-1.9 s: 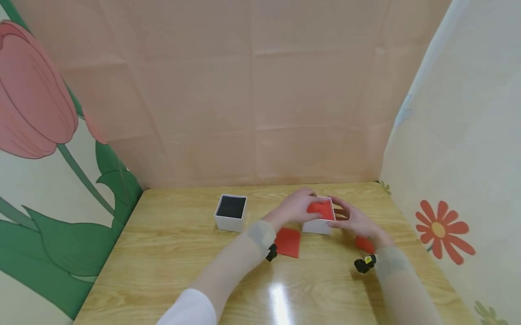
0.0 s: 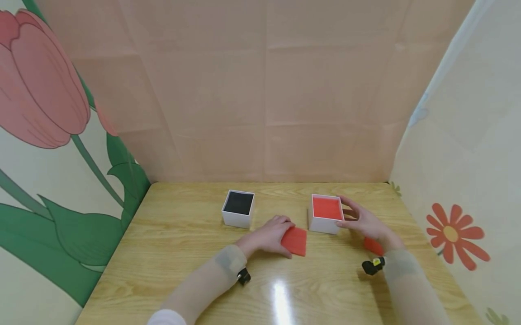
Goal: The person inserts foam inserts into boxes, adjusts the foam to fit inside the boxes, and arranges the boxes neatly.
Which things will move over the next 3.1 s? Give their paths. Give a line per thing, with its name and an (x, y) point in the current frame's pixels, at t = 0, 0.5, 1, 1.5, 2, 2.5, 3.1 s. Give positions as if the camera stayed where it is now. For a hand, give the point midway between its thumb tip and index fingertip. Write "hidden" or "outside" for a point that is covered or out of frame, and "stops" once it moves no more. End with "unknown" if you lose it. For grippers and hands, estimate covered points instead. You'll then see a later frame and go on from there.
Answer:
red foam square: (294, 241) (293, 241) (294, 241) (292, 237) (291, 237) (289, 234) (305, 216)
left hand: (304, 241) (304, 241) (303, 242) (302, 236) (300, 235) (298, 233) (314, 216)

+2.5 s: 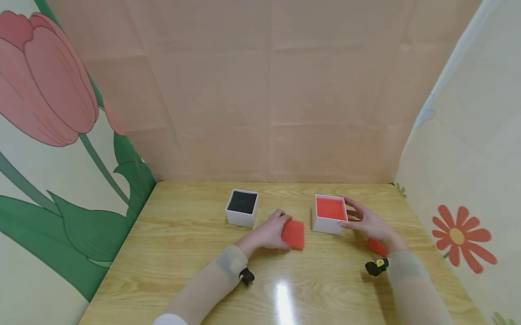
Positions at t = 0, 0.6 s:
red foam square: (292, 234) (309, 216)
left hand: (301, 233) (317, 216)

